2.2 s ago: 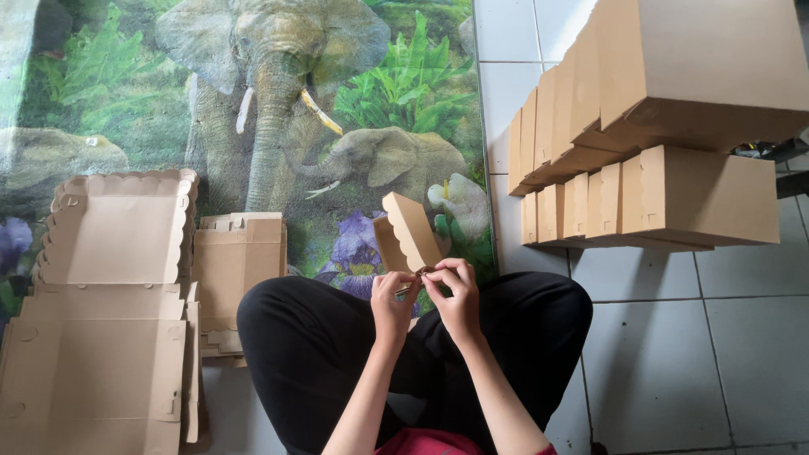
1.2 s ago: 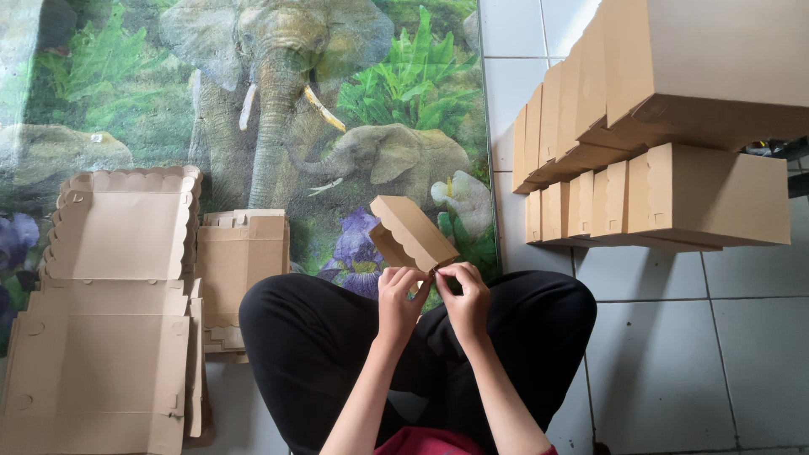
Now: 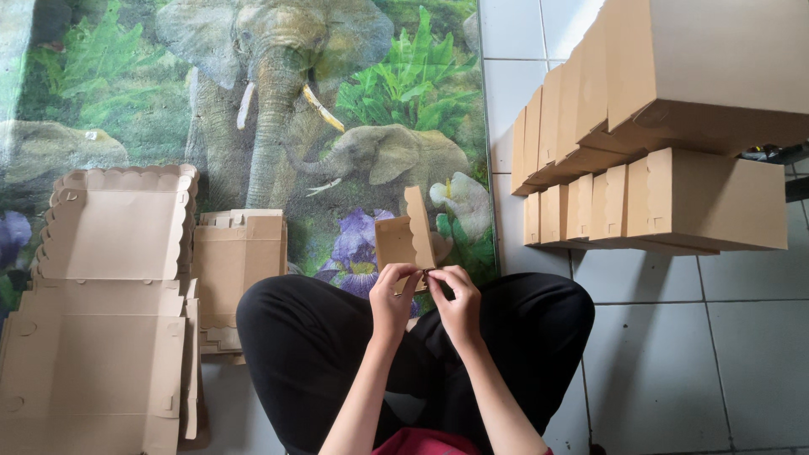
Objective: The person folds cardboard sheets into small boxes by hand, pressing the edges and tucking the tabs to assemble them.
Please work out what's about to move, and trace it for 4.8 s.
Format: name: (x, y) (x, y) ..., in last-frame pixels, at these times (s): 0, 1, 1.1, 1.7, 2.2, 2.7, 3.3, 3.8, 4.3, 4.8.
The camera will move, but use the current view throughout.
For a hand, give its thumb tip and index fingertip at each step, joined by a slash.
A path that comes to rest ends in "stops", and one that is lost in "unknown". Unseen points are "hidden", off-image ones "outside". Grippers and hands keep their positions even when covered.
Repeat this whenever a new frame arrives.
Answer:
small brown cardboard box: (406, 235) (401, 230) (402, 230) (402, 230) (400, 231) (402, 231) (401, 227) (397, 223) (398, 220) (402, 226)
left hand: (420, 272)/(418, 272) (419, 271)/(409, 265) (418, 271)/(410, 266) (419, 273)/(406, 260) (419, 273)/(397, 258) (416, 270)/(404, 262) (421, 270)/(414, 264) (413, 257)/(412, 249) (415, 257)/(409, 256) (415, 265)/(411, 266)
right hand: (429, 277)/(428, 276) (419, 284)/(423, 272) (420, 283)/(423, 272) (427, 286)/(422, 274) (426, 285)/(422, 275) (429, 284)/(424, 274) (426, 285)/(419, 269) (432, 269)/(423, 253) (424, 272)/(417, 256) (413, 284)/(429, 253)

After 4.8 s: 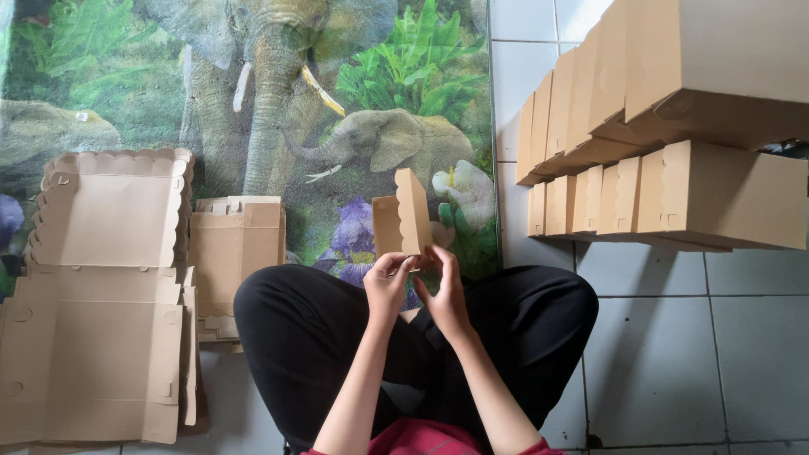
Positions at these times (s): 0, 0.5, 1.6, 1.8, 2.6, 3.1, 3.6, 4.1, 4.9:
small brown cardboard box: (403, 217) (420, 225) (402, 231) (405, 225) (411, 219) (409, 220) (409, 219) (413, 221) (402, 216)
left hand: (416, 257)/(412, 259) (370, 250)/(361, 245) (393, 273)/(376, 249) (397, 264)/(369, 235) (414, 255)/(403, 227) (418, 258)/(407, 227) (423, 256)/(412, 224) (431, 263)/(380, 224) (403, 238)/(380, 243)
right hand: (414, 278)/(430, 246) (431, 260)/(450, 247) (437, 272)/(433, 241) (439, 269)/(439, 237) (437, 266)/(437, 236) (439, 267)/(434, 235) (436, 267)/(435, 235) (427, 285)/(429, 238) (407, 256)/(400, 240)

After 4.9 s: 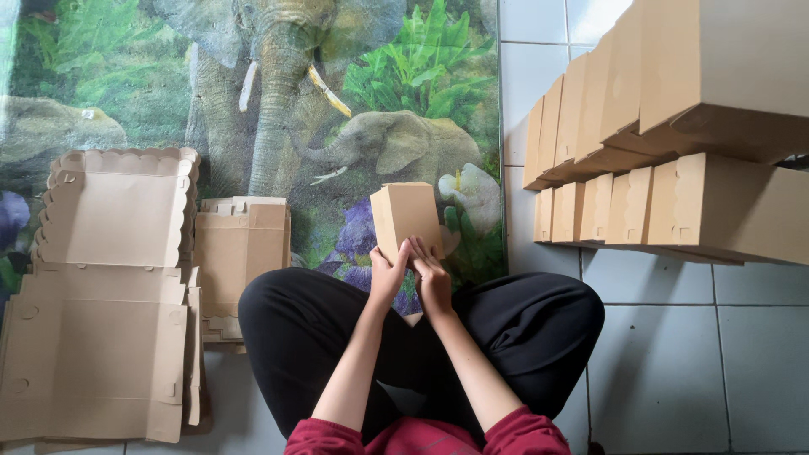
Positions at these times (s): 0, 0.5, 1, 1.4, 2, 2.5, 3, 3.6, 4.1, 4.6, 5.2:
small brown cardboard box: (407, 220) (407, 222) (403, 218) (402, 210) (402, 216) (420, 232) (419, 236) (419, 235) (399, 220) (396, 225) (392, 224)
left hand: (408, 242)/(384, 246) (413, 246)/(386, 246) (411, 251)/(380, 242) (415, 251)/(388, 245) (419, 256)/(391, 248) (420, 268)/(391, 246) (419, 262)/(386, 249) (411, 256)/(384, 250) (424, 251)/(391, 249) (422, 242)/(411, 250) (426, 242)/(411, 244)
right hand: (412, 260)/(405, 244) (442, 255)/(437, 225) (436, 261)/(449, 226) (449, 243)/(452, 245) (459, 241)/(469, 229) (448, 254)/(451, 215) (443, 251)/(444, 219) (411, 295)/(408, 266) (419, 293)/(405, 249) (433, 283)/(434, 239) (418, 259)/(431, 233)

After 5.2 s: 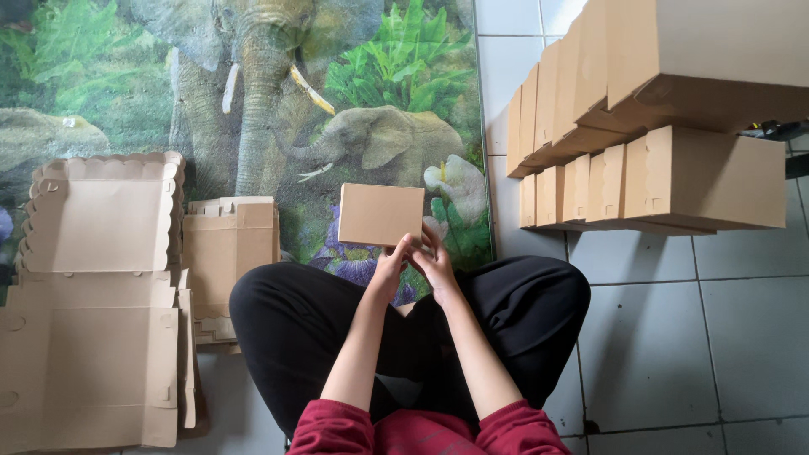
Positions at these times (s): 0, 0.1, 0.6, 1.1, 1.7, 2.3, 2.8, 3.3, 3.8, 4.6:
small brown cardboard box: (380, 215) (383, 215) (452, 213) (725, 237) (808, 206) (777, 190) (752, 180) (759, 185) (768, 177) (768, 177)
left hand: (414, 228)/(400, 233) (417, 230)/(403, 233) (429, 252)/(425, 244) (428, 256)/(423, 247) (427, 258)/(425, 251) (427, 257)/(427, 251) (429, 257)/(428, 252) (427, 257)/(427, 253) (423, 256)/(423, 250) (96, 323)/(91, 317)
right hand: (407, 247)/(419, 221) (409, 248)/(423, 223) (500, 246)/(510, 226) outside/(798, 294) outside outside outside outside (745, 276)/(778, 277) (445, 248)/(443, 243)

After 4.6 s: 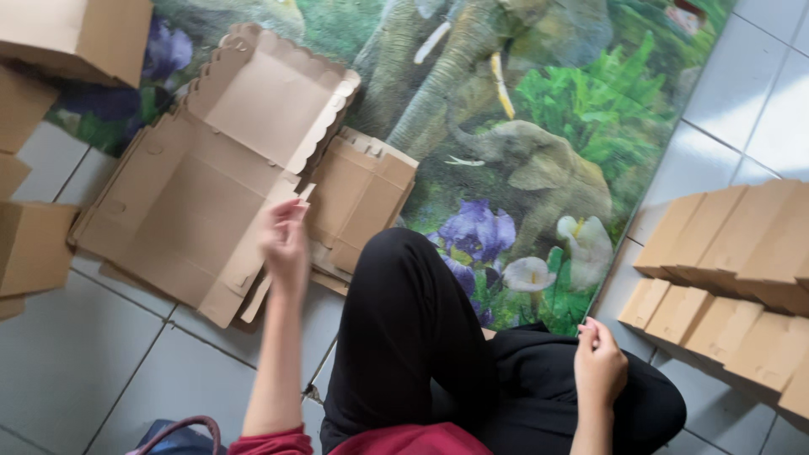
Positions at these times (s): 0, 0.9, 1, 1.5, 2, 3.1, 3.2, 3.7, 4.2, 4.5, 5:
large scalloped cardboard box sheet: (215, 171) (258, 177) (257, 179) (248, 165) (353, 157) (530, 233) (530, 231) (513, 264) outside (527, 200) (522, 242)
left hand: (301, 210)/(299, 202) (260, 273)/(263, 264) (251, 270)/(258, 263) (210, 243)/(211, 234) (411, 184)/(423, 175) (543, 266)/(548, 251) (529, 239)/(521, 219) (480, 171)/(462, 178) (599, 89)/(588, 79) (515, 242)/(518, 227) (492, 263)/(487, 246)
right hand: (592, 328)/(588, 320) (553, 328)/(548, 325) (554, 330)/(547, 325) (569, 342)/(560, 332) (547, 375)/(548, 345) (558, 333)/(567, 321) (563, 338)/(573, 326) (591, 380)/(596, 360) (638, 350)/(634, 325) (603, 351)/(603, 332) (529, 343)/(523, 301)

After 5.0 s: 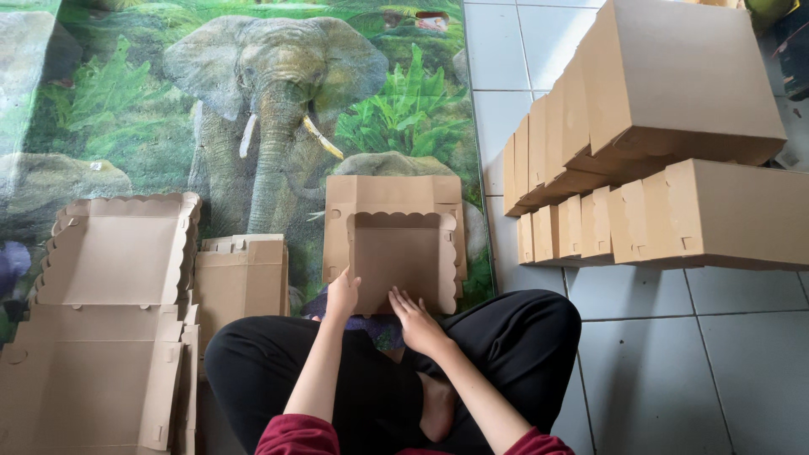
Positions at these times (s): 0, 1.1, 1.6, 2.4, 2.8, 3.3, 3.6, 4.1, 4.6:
left hand: (360, 279)/(350, 267) (378, 325)/(380, 288) (378, 326)/(379, 289) (377, 324)/(379, 289) (377, 323)/(379, 288) (378, 323)/(380, 289) (378, 324)/(380, 288) (379, 322)/(380, 286) (379, 315)/(380, 283)
right hand: (412, 324)/(388, 294) (448, 293)/(468, 263) (437, 300)/(440, 270) (429, 317)/(423, 278) (431, 305)/(424, 266) (432, 286)/(426, 249) (433, 278)/(427, 241) (432, 264)/(427, 229) (431, 264)/(426, 230)

